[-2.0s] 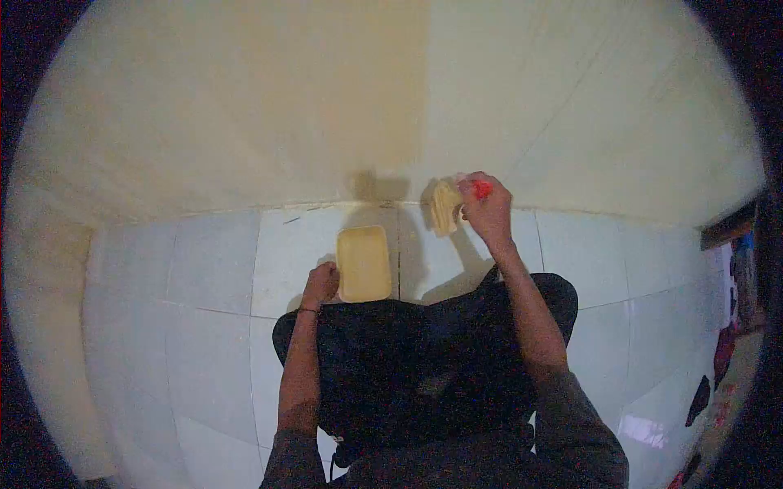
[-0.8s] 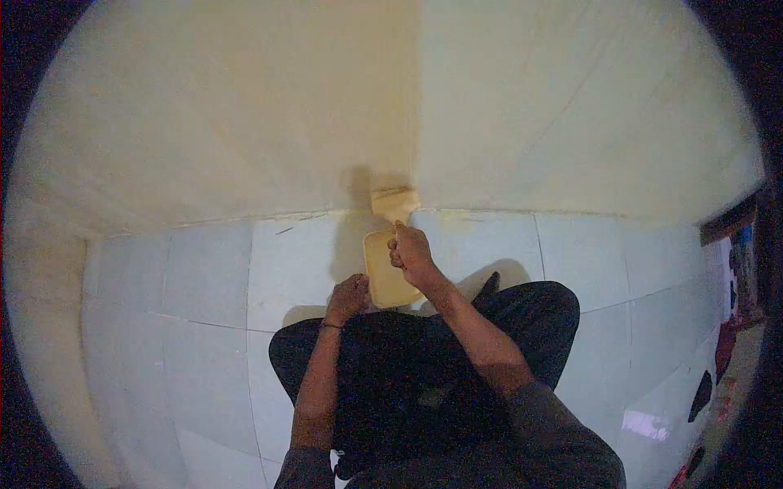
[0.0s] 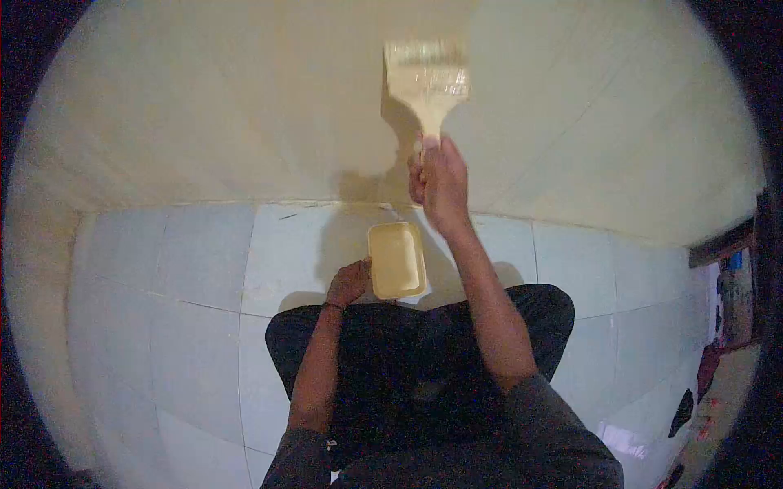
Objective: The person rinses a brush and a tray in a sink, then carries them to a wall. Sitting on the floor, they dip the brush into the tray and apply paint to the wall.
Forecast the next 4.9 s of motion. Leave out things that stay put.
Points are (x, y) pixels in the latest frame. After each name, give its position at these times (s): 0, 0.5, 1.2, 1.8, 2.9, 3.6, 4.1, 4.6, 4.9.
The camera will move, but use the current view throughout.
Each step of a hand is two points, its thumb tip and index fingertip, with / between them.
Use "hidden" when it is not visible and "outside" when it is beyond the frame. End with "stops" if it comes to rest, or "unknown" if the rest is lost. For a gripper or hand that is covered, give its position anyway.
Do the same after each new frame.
wide paintbrush with red-tipped handle: (429, 98) (398, 217) (405, 193) (432, 80) (425, 215) outside (484, 118) (446, 223) (449, 217)
right hand: (430, 138)/(416, 141) (399, 236)/(391, 239) (399, 210)/(393, 214) (429, 119)/(413, 121) (423, 229)/(418, 229) outside (485, 158)/(471, 157) (442, 234)/(438, 238) (447, 225)/(442, 233)

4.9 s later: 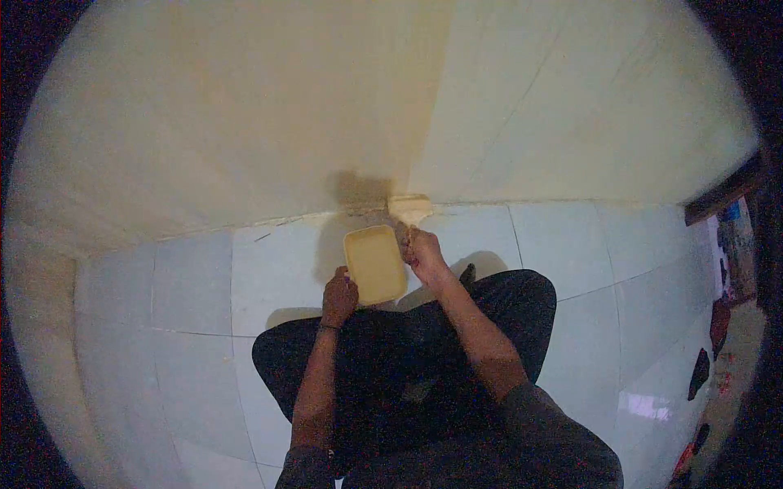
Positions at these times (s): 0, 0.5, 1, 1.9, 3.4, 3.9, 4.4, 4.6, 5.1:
wide paintbrush with red-tipped handle: (411, 216) (417, 149) outside (424, 222) (486, 64) (444, 197) (441, 214) (449, 199) (583, 41)
right hand: (411, 224)/(407, 234) (421, 176)/(407, 180) (462, 25)/(439, 27) (423, 232)/(417, 238) (490, 106)/(471, 103) (448, 219)/(439, 222) (441, 224)/(438, 228) (450, 213)/(445, 218) (576, 29)/(555, 29)

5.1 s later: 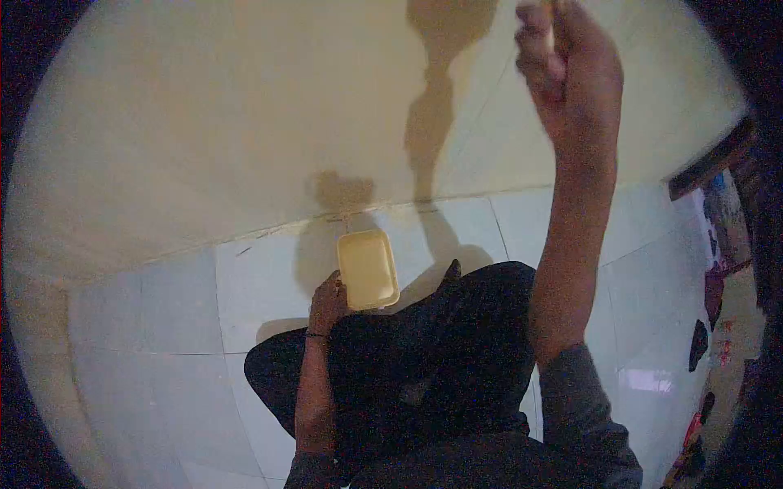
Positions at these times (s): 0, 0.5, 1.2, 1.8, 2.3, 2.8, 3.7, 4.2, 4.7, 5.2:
wide paintbrush with red-tipped handle: (554, 17) (460, 131) (457, 168) (448, 6) (406, 216) (368, 282) (366, 267) (367, 265) (378, 249) (388, 250)
right hand: (545, 4)/(521, 7) (475, 171)/(458, 172) (461, 195)/(451, 196) (451, 52)/(430, 61) (405, 233)/(401, 240) (376, 303)/(374, 310) (369, 285)/(365, 289) (372, 286)/(370, 292) (388, 277)/(390, 277) (409, 269)/(417, 263)

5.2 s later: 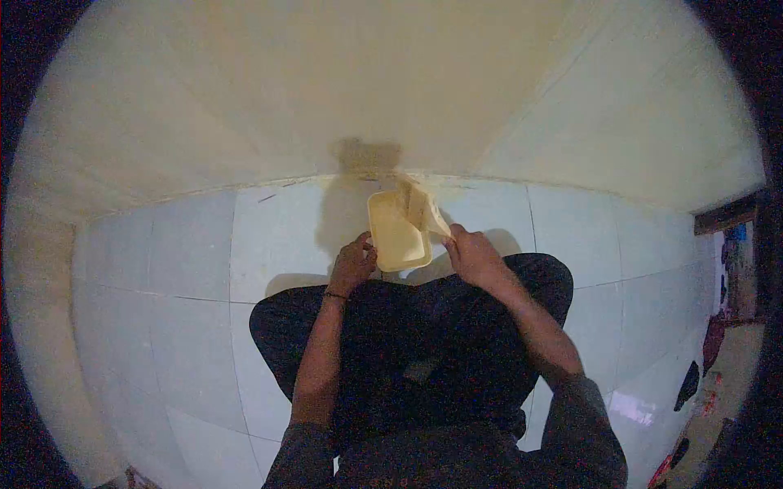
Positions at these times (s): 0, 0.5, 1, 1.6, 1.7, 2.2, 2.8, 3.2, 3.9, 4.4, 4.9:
wide paintbrush with red-tipped handle: (427, 215) (424, 222) (421, 221) (411, 222) (409, 222) (406, 216) (407, 214) (414, 216) (409, 215) (412, 222) (489, 187)
right hand: (447, 238)/(454, 235) (441, 248)/(449, 245) (436, 241)/(442, 240) (426, 234)/(421, 245) (421, 232)/(418, 242) (416, 224)/(409, 233) (419, 222)/(410, 228) (427, 230)/(418, 237) (416, 233)/(414, 240) (418, 243)/(413, 248) (492, 204)/(484, 209)

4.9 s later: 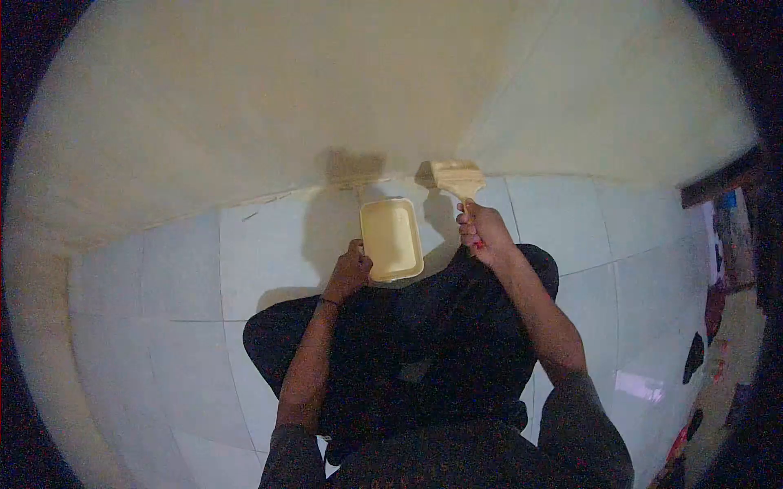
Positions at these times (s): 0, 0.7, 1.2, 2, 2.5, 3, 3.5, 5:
wide paintbrush with red-tipped handle: (461, 185) (468, 168) (531, 76) (506, 90) (452, 187) (449, 190) (500, 109) (433, 197)
right hand: (466, 201)/(458, 207) (470, 175)/(467, 183) (543, 104)/(526, 109) (519, 129)/(500, 128) (458, 200)/(452, 203) (447, 199)/(445, 199) (514, 135)/(503, 142) (434, 204)/(428, 215)

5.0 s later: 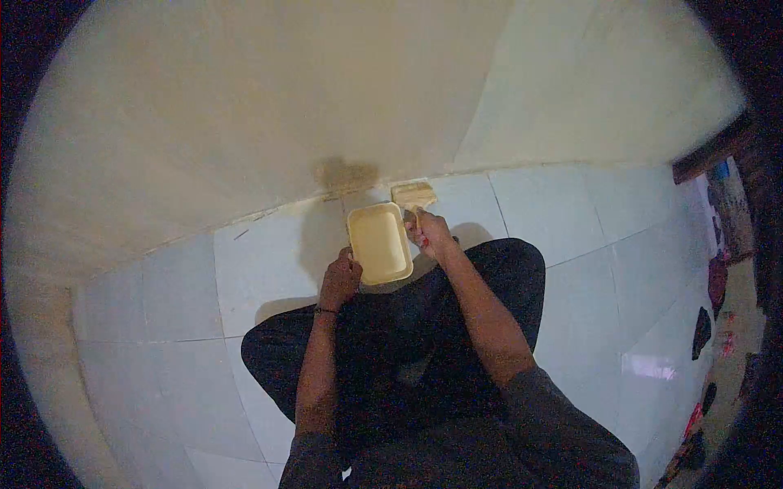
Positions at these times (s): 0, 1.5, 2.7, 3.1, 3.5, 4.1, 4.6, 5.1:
wide paintbrush with red-tipped handle: (415, 200) (394, 178) (443, 107) (525, 6) (472, 90) (445, 182) (464, 152) outside
right hand: (417, 208)/(411, 218) (402, 204)/(396, 206) (461, 136)/(449, 144) outside (496, 132)/(478, 130) (453, 183)/(448, 183) (477, 165)/(472, 170) outside

